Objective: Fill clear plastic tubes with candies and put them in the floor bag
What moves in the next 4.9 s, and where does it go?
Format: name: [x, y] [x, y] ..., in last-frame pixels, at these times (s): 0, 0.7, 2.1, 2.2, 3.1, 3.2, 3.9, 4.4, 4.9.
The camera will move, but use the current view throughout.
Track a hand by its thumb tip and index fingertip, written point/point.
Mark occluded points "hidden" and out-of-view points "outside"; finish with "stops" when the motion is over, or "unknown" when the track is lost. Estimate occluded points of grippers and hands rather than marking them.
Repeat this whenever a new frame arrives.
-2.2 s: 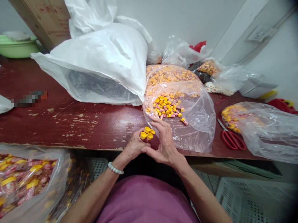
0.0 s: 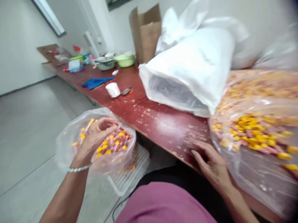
bunch of clear plastic tubes: hidden hidden [192, 124] [190, 124] [187, 124] [186, 123] [183, 122] [186, 123] [192, 124]
right hand: [196, 152]/[194, 145] [205, 147]/[200, 143] [204, 126]/[202, 117] [204, 128]/[202, 117] [197, 133]/[190, 120] [195, 132]/[189, 121] [193, 133]/[186, 122] [195, 133]/[193, 122] [201, 132]/[197, 125]

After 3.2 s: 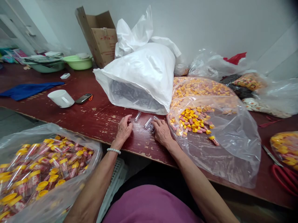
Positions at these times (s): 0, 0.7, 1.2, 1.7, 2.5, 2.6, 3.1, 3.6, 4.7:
bunch of clear plastic tubes: [149, 124] [146, 123] [149, 124] [153, 123] [157, 124] [156, 125] [154, 130] [116, 129] [154, 134]
clear plastic tube: hidden hidden hidden hidden [134, 126] [134, 126] [134, 126] [127, 126] hidden
left hand: [130, 123]/[132, 115] [138, 120]/[142, 116] [151, 122]/[146, 119] [151, 124]/[150, 121] [157, 129]/[157, 123] [158, 132]/[159, 123] [163, 135]/[157, 128] [125, 131]/[116, 122] [155, 141]/[154, 126]
right hand: [157, 130]/[151, 122] [155, 131]/[149, 123] [157, 131]/[154, 122] [161, 129]/[157, 124] [159, 129]/[158, 123] [157, 129]/[158, 122] [154, 142]/[160, 124] [132, 131]/[127, 129] [149, 142]/[160, 123]

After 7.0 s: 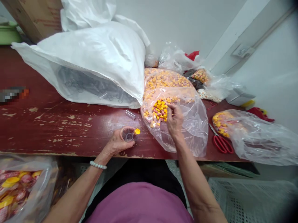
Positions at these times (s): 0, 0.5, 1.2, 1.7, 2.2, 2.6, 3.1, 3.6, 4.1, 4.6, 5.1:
right hand: [166, 111]/[164, 108] [174, 120]/[173, 117] [146, 139]/[141, 127] [164, 123]/[164, 118] [142, 135]/[136, 132] [141, 140]/[132, 128] [158, 124]/[157, 120] [160, 127]/[156, 121] [152, 130]/[149, 124] [158, 124]/[155, 122] [138, 125]/[133, 119]

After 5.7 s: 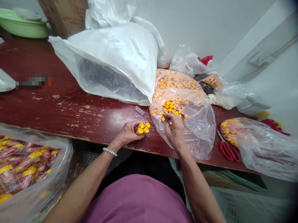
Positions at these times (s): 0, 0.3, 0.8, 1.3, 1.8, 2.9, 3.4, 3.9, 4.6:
bunch of clear plastic tubes: [142, 129] [142, 129] [139, 129] [138, 129] [135, 128] hidden hidden hidden hidden
pink candy with yellow cap: hidden [175, 126] [143, 121] hidden hidden hidden hidden hidden hidden
left hand: [144, 136]/[145, 125] [144, 136]/[144, 125] [143, 135]/[142, 129] [142, 135]/[141, 131] [145, 139]/[144, 133] outside [117, 108]/[120, 103] [125, 93]/[117, 86] [127, 112]/[128, 107]
right hand: [166, 123]/[161, 117] [175, 126]/[174, 124] [144, 123]/[142, 119] [143, 125]/[139, 116] [136, 143]/[139, 121] [128, 153]/[124, 142] [140, 116]/[138, 108] [139, 115]/[137, 107] [142, 114]/[139, 108]

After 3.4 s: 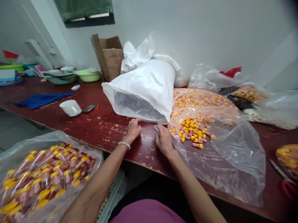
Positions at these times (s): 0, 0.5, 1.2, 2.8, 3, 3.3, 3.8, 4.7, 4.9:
bunch of clear plastic tubes: hidden hidden [148, 126] [155, 129] [155, 130] [155, 132] [154, 135] [158, 136] [161, 136]
left hand: [138, 126]/[142, 122] [146, 113]/[140, 107] [147, 130]/[148, 126] [154, 131]/[154, 128] [156, 133]/[156, 127] [157, 134]/[157, 129] [154, 141]/[155, 138] [155, 141]/[158, 128] [156, 141]/[160, 126]
right hand: [158, 134]/[157, 126] [158, 133]/[156, 126] [160, 132]/[158, 127] [156, 131]/[157, 127] [156, 131]/[157, 125] [156, 132]/[159, 128] [155, 133]/[155, 128] [155, 140]/[158, 130] [157, 141]/[161, 131]

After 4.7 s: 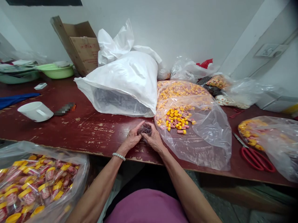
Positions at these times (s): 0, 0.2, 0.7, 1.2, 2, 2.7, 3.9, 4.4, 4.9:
bunch of clear plastic tubes: [145, 129] [148, 129] [150, 128] [151, 130] [154, 133] [150, 135] [153, 137] stops
left hand: [142, 135]/[145, 122] [143, 135]/[146, 119] [152, 130]/[152, 123] [155, 139]/[151, 120] [157, 138]/[157, 126] [155, 143]/[154, 130] [155, 145]/[156, 132] stops
right hand: [143, 134]/[145, 124] [145, 134]/[147, 124] [149, 127]/[153, 123] [146, 131]/[156, 119] [145, 138]/[159, 122] [179, 128]/[179, 123] [171, 137]/[164, 124] [179, 128]/[178, 125] [159, 129]/[158, 125]

